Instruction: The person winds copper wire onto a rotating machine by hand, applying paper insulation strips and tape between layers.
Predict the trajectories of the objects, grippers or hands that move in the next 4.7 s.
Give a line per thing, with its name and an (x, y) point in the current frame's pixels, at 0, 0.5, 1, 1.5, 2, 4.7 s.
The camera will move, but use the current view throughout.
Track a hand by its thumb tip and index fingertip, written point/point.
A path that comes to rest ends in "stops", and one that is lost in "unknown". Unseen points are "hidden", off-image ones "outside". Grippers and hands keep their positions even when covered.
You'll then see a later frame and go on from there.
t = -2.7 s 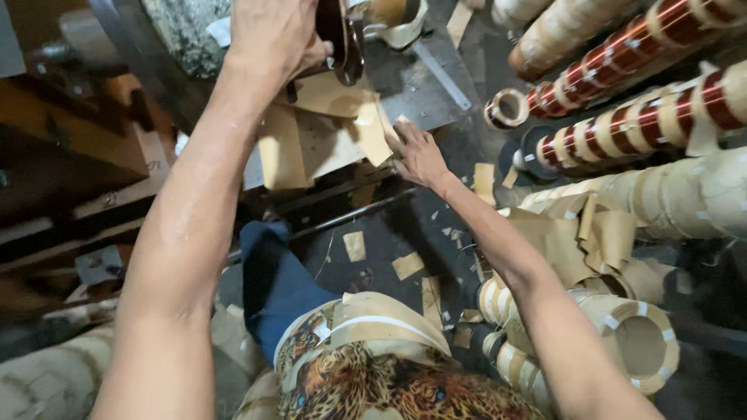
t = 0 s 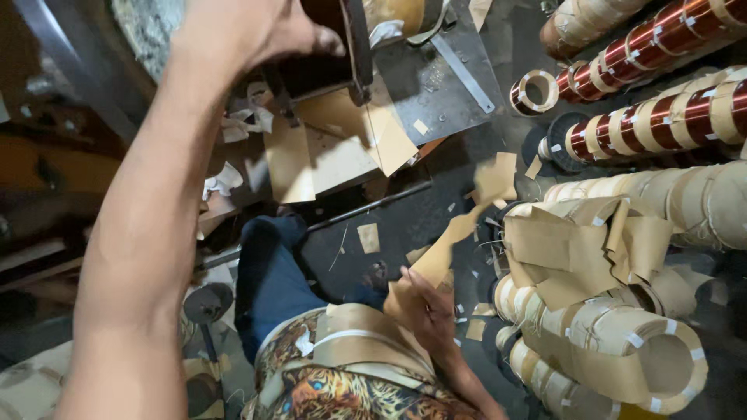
winding spool with copper coil and metal handwheel: (309, 52) (204, 53) (199, 46) (254, 31) (254, 31) (220, 59)
tan insulation paper strip: (441, 254) (407, 245) (416, 218) (399, 245) (376, 229) (351, 131)
thin copper wire strand: hidden hidden (363, 202) (414, 267) (414, 267) (367, 159)
left hand: (306, 26)/(288, 12) (292, 36)/(292, 8) (315, 61)/outside (385, 275)/(381, 211) (360, 215)/(353, 214) (302, 31)/(305, 8)
right hand: (415, 293)/(408, 273) (396, 251)/(390, 235) (399, 233)/(390, 218) (380, 243)/(373, 220) (352, 259)/(355, 235) (403, 187)/(388, 166)

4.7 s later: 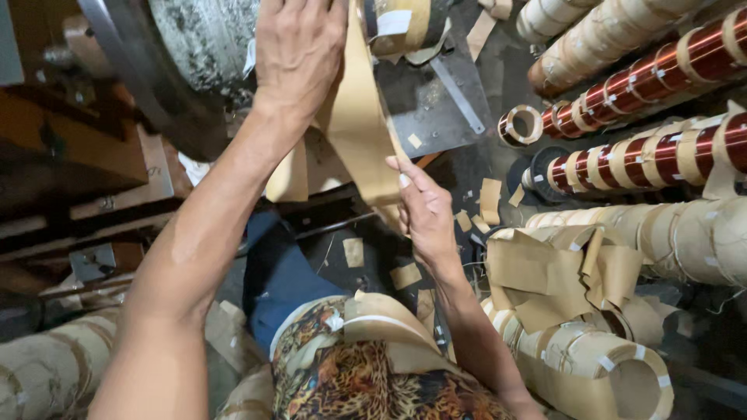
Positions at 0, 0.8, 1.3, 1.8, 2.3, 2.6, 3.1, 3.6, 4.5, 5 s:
winding spool with copper coil and metal handwheel: (245, 41) (283, 25) (259, 19) (243, 20) (282, 31) (293, 44) (296, 43) (297, 50) (300, 38) (176, 114)
tan insulation paper strip: (362, 123) (365, 170) (367, 186) (354, 157) (346, 141) (344, 133) (349, 126) (347, 99) (337, 51) (374, 134)
thin copper wire strand: (388, 134) (394, 143) (427, 184) (395, 148) hidden hidden hidden hidden (398, 115) (396, 146)
left hand: (326, 23)/(332, 2) (348, 18)/outside outside (305, 43)/(268, 5) (339, 176)/(345, 180) (338, 167)/(341, 174) (336, 156)/(337, 167) (341, 151)/(344, 156) (335, 109)/(304, 85) (339, 97)/(319, 94)
right hand: (409, 180)/(394, 161) (393, 193)/(396, 210) (412, 244)/(408, 249) (389, 189)/(389, 197) (384, 179)/(386, 181) (386, 190)/(389, 197) (389, 174)/(386, 178) (389, 160)/(392, 166) (381, 101)/(387, 114) (387, 165)/(392, 143)

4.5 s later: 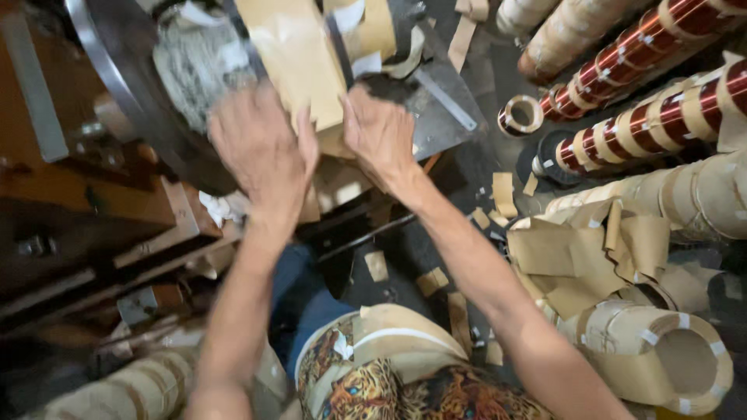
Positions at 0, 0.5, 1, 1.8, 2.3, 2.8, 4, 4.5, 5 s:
winding spool with copper coil and metal handwheel: (263, 52) (163, 138) (175, 154) (243, 106) (253, 88) (266, 91) (272, 95) (273, 80) (295, 54)
tan insulation paper strip: (298, 58) (344, 129) (335, 113) (322, 91) (285, 81) (297, 84) (298, 91) (287, 77) (285, 61)
thin copper wire strand: (348, 99) (358, 132) (367, 160) (369, 176) (368, 178) (371, 178) (368, 181) (367, 190) (360, 203)
left hand: (304, 111)/(273, 94) (309, 101)/(290, 102) (289, 111)/(292, 120) (294, 110)/(289, 69) (300, 168)/(273, 131) (144, 109)/(79, 84) (146, 123)/(75, 92) (133, 110)/(70, 67) outside
right hand: (347, 99)/(357, 110) (361, 156)/(363, 135) (393, 237)/(384, 217) (400, 247)/(386, 246) (398, 241)/(386, 238) (394, 234)/(383, 233) (390, 233)/(378, 233) (387, 245)/(374, 247) (390, 259)/(379, 262)

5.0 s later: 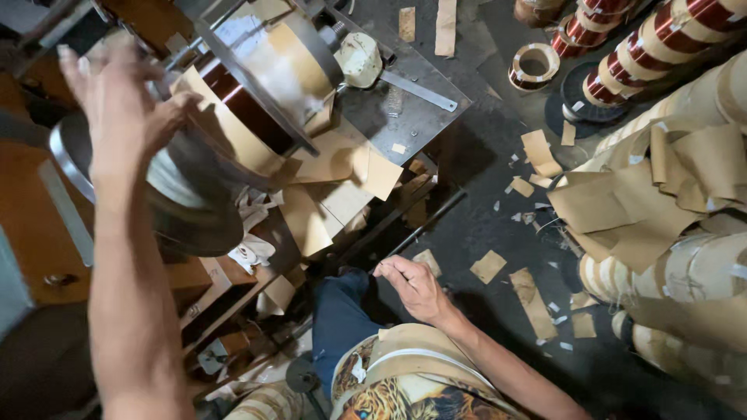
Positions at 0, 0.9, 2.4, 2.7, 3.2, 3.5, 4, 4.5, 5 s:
winding spool with copper coil and metal handwheel: (233, 117) (239, 110) (231, 108) (220, 121) (225, 104) (217, 99) (227, 104) (240, 111) (239, 108)
thin copper wire strand: (341, 222) (345, 211) (328, 206) (326, 212) (324, 221) (314, 214) (308, 208) (307, 194) (298, 181)
left hand: (187, 85)/(157, 76) (199, 85)/(167, 45) (186, 95)/(159, 54) (175, 81)/(133, 32) (93, 114)/(67, 128) (78, 105)/(59, 124) (82, 101)/(74, 125) (77, 106)/(79, 120) (110, 143)/(84, 152)
right hand: (384, 266)/(379, 271) (387, 271)/(382, 268) (379, 265)/(370, 266) (376, 264)/(368, 263) (383, 272)/(373, 267) (372, 267)/(363, 260) (357, 251)/(347, 242) (348, 237)/(339, 231) (328, 217)/(317, 209)

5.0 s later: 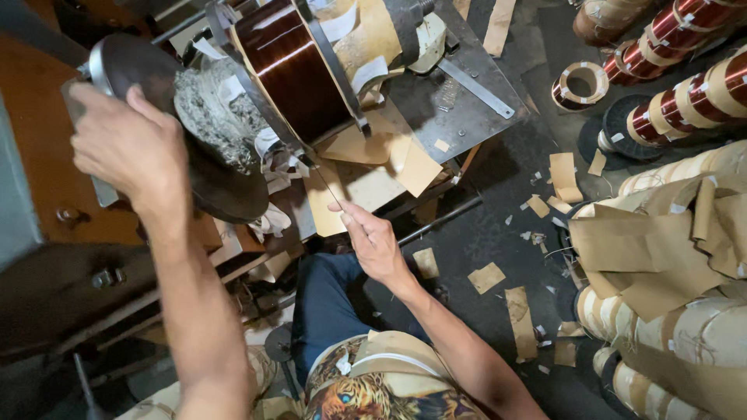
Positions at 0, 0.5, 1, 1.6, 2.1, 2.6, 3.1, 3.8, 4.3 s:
winding spool with copper coil and metal handwheel: (274, 82) (270, 86) (279, 85) (296, 119) (262, 112) stops
tan insulation paper strip: (326, 201) (326, 201) (326, 201) (326, 201) (319, 197) (314, 188) (312, 198) (319, 183) (404, 241)
thin copper wire strand: (327, 184) (335, 190) (338, 184) (313, 217) stops
left hand: (125, 94)/(95, 98) (131, 107)/(88, 75) (119, 104)/(78, 56) (145, 132)/(93, 92) (318, 265)/(310, 253) (348, 268)/(349, 262) (346, 259)/(350, 255) (302, 187)/(335, 182) (326, 172)/(334, 168)
right hand: (347, 220)/(336, 208) (351, 223)/(340, 212) (347, 211)/(338, 196) (359, 233)/(354, 209) (352, 222)/(350, 215) (342, 212)/(341, 210) (344, 206)/(349, 203) (340, 211)/(338, 203) (468, 319)/(465, 315)

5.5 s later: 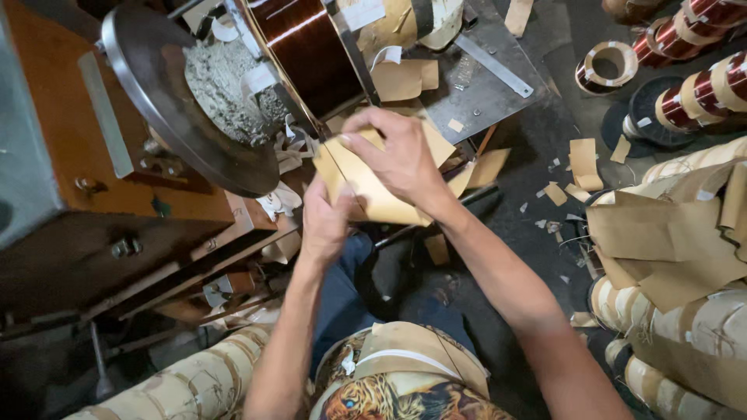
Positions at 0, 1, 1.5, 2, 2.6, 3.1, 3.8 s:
winding spool with copper coil and metal handwheel: (286, 68) (286, 68) (286, 68) (286, 68) (267, 65) (280, 61) (335, 83)
tan insulation paper strip: (373, 187) (367, 175) (357, 134) (332, 114) (370, 192) (374, 172) (387, 140)
thin copper wire strand: (335, 163) (316, 155) (344, 192) (339, 186) (416, 332) stops
left hand: (340, 187)/(348, 166) (335, 172)/(341, 189) (320, 129)/(328, 152) (302, 104)/(311, 135) (295, 45)/(298, 8) (332, 55)/outside (368, 62)/(327, 23)
right hand: (346, 135)/(349, 127) (307, 48)/(305, 38) unknown

